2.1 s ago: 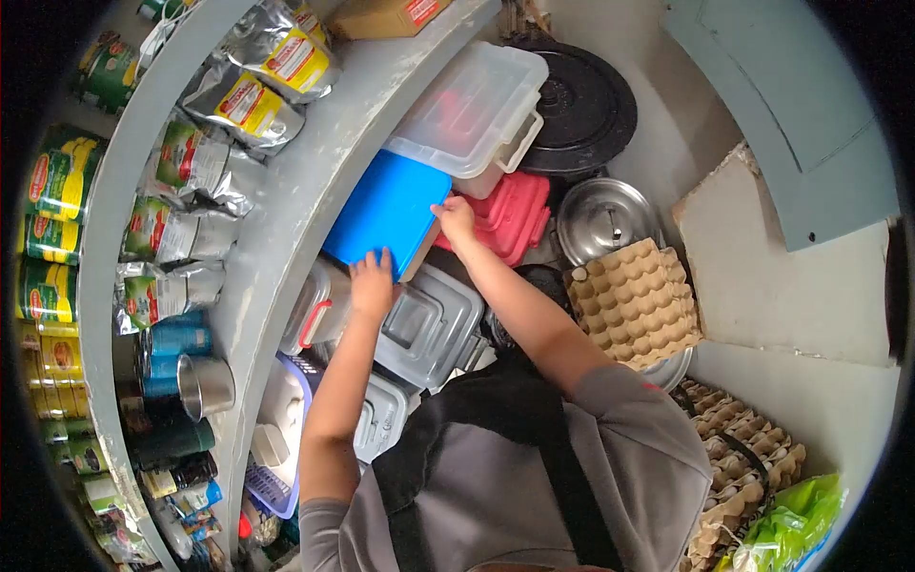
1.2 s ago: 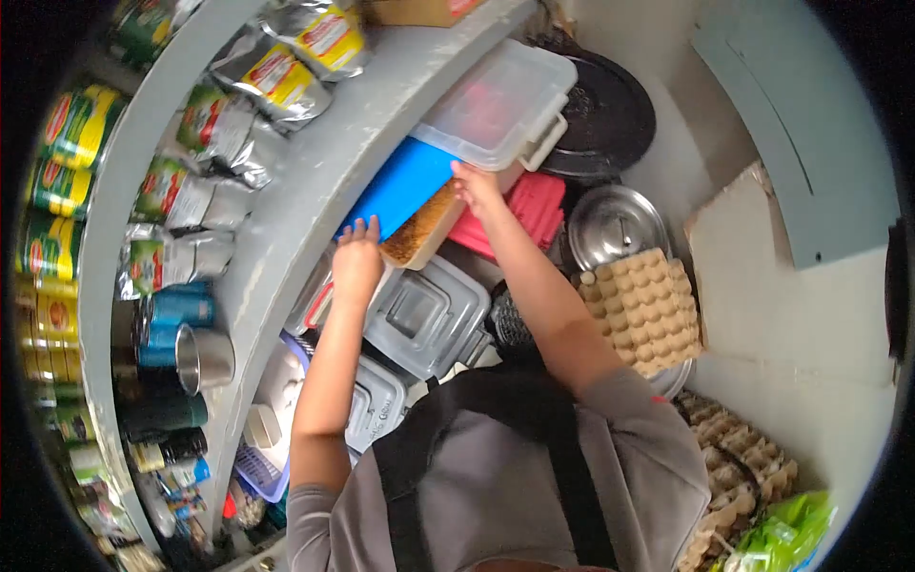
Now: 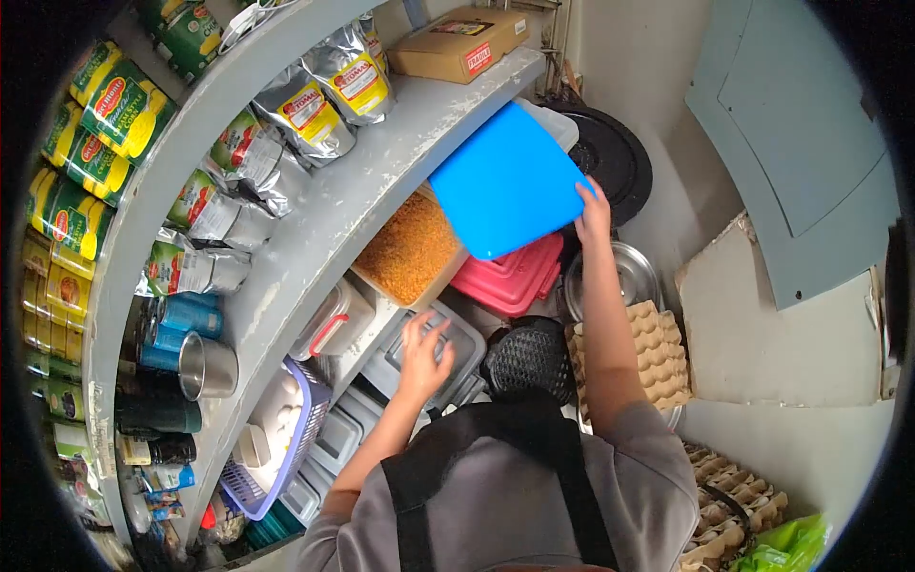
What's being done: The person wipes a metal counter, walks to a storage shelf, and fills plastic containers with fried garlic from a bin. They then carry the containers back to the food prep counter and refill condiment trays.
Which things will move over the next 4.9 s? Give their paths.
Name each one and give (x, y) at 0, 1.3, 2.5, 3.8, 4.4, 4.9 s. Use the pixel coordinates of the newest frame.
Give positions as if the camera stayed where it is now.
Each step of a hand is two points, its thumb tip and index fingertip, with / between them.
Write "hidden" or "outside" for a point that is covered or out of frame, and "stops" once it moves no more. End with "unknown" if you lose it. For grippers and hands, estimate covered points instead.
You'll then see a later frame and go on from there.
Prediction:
blue plastic lid: (509, 183) (521, 148) stops
larger white plastic tub: (250, 446) (250, 446) (250, 446) (263, 447) (274, 492) (258, 341)
smaller white plastic tub: hidden hidden hidden hidden (210, 498) (231, 481)
left hand: (447, 343)/(445, 318) (477, 153)/(463, 151) (427, 372)/(421, 362) (251, 454)/(251, 456) (249, 507)/(254, 505) (241, 430)/(229, 422)
right hand: (578, 181)/(582, 172) (574, 131)/(586, 138) (503, 192)/(506, 192) (457, 332)/(449, 315) (281, 491)/(260, 486) (280, 385)/(280, 369)

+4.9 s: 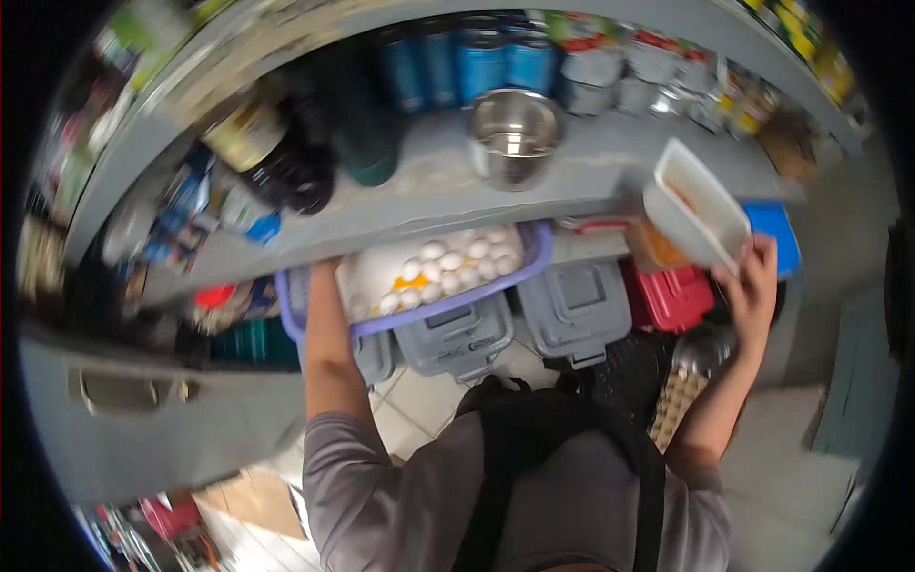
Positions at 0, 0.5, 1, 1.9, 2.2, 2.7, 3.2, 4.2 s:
larger white plastic tub: (696, 209) (664, 135) stops
smaller white plastic tub: (331, 280) (348, 276) (658, 287) (667, 209) (677, 218) (685, 221) (665, 213) (686, 217)
left hand: (353, 229)/(340, 210) (359, 289)/(323, 266) (640, 315)/(639, 261) (661, 212)/(659, 187) (668, 221)/(668, 190) (686, 229)/(678, 198) (661, 227)/(648, 198) (688, 227)/(668, 190)
right hand: (717, 267)/(736, 259) (748, 199)/(751, 190) (670, 231)/(685, 225) (654, 233)/(652, 221) (684, 202)/(678, 189) (678, 209)/(674, 196) (660, 223)/(664, 208) (684, 214)/(686, 193)

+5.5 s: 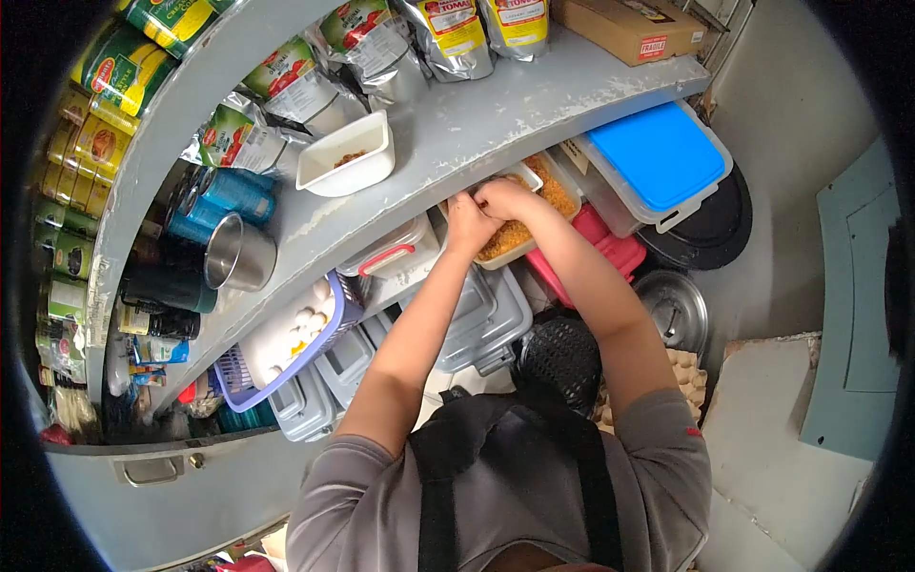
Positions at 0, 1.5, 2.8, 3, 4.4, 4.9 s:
smaller white plastic tub: (515, 180) (479, 192) (491, 207) (483, 208) (488, 72) (471, 88)
left hand: (504, 207)/(461, 174) (476, 207)/(448, 188) (491, 225)/(450, 186) (493, 217)/(453, 182) (512, 92)/(471, 37) (433, 228)/(436, 208)
right hand: (487, 208)/(483, 204) (505, 229)/(505, 216) (510, 164)/(507, 155) (487, 194)/(474, 190) (509, 184)/(507, 177) (526, 194)/(519, 175)

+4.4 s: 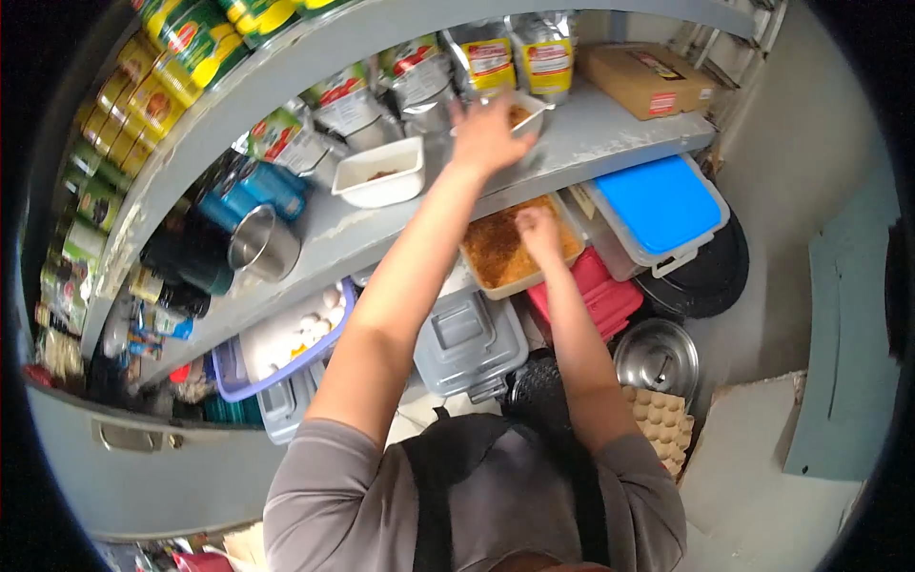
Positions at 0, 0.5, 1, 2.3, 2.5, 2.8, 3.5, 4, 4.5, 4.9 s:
blue plastic lid: (659, 203) (659, 203) (661, 201) (520, 239) stops
smaller white plastic tub: (515, 116) (499, 129) stops
clear lid with red handle: (383, 272) (383, 272) (383, 272) (383, 272) (383, 272) (383, 272) (383, 272) (383, 272) (383, 272) (409, 261)
left hand: (534, 135)/(504, 83) (452, 245)/(457, 227) (654, 251)/(653, 236) (492, 290)/(511, 277) (501, 292)/(511, 271) (408, 286)/(399, 261) (413, 319)/(406, 308) (304, 347)/(320, 345) (348, 344)/(366, 348) (403, 278)/(398, 259)
right hand: (521, 219)/(520, 213) (536, 230)/(531, 212) (677, 301)/(656, 289) (628, 326)/(618, 324) (625, 326)/(615, 323) (616, 324)/(607, 321) (550, 304)/(543, 303) (507, 299)/(501, 300) (513, 314)/(509, 315) (552, 329)/(545, 327)

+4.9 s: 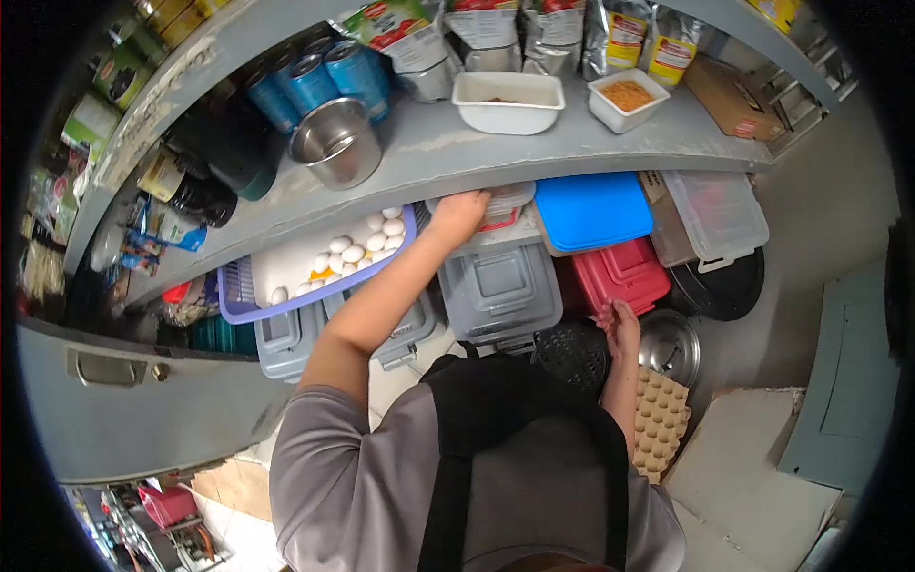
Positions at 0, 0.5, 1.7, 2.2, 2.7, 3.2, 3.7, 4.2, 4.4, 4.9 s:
clear lid with red handle: (496, 199) (493, 200) (505, 221) (495, 232) (496, 233) (491, 226) stops
clear bin with red latches: (497, 217) (497, 219) (514, 245) (501, 248) (501, 247) (497, 243) stops
left hand: (487, 215)/(487, 193) (476, 213)/(478, 197) (525, 258)/(525, 238) (437, 165)/(424, 153) (434, 171)/(420, 162) (516, 272)/(508, 218) (508, 266)/(514, 206) (496, 269)/(525, 210) (501, 276)/(524, 208) (495, 272)/(526, 202)
right hand: (617, 297)/(610, 294) (643, 309)/(635, 307) (544, 291)/(537, 292) (531, 280)/(525, 283) (528, 281)/(531, 295) (501, 277)/(496, 278) stops

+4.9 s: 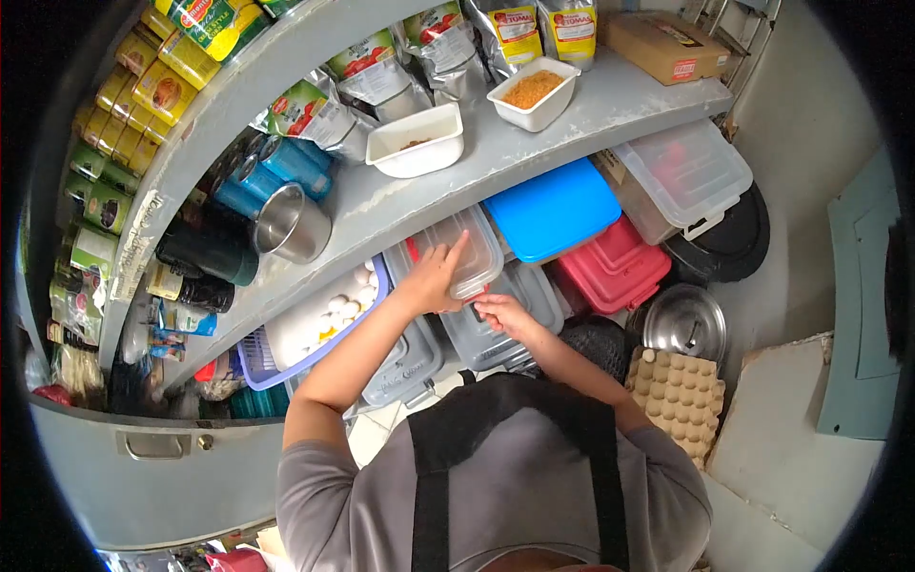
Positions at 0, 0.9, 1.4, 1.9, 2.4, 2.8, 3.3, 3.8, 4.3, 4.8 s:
larger white plastic tub: (415, 142) (415, 142) (418, 138) (428, 289) (432, 248) hidden hidden hidden (427, 243) (433, 251)
clear lid with red handle: (448, 256) (553, 201) stops
clear bin with red latches: (453, 270) (440, 259) (415, 270) (376, 278) stops
left hand: (456, 302)/(465, 229) (578, 234)/(578, 182) (401, 168)/(389, 107) (405, 325)/(390, 259) (417, 271)/(396, 234) (406, 241)/(395, 220) (418, 238)/(404, 217) (418, 237)/(405, 221) (420, 251)/(407, 224) (429, 268)/(394, 228)
right hand: (477, 302)/(472, 300) (474, 296)/(475, 302) (501, 276)/(488, 283) (430, 252)/(435, 240) (431, 242)/(426, 208) (448, 255)/(432, 214) (456, 278)/(428, 243) (466, 286)/(434, 272) (453, 255)/(441, 244) (433, 258)/(424, 236)

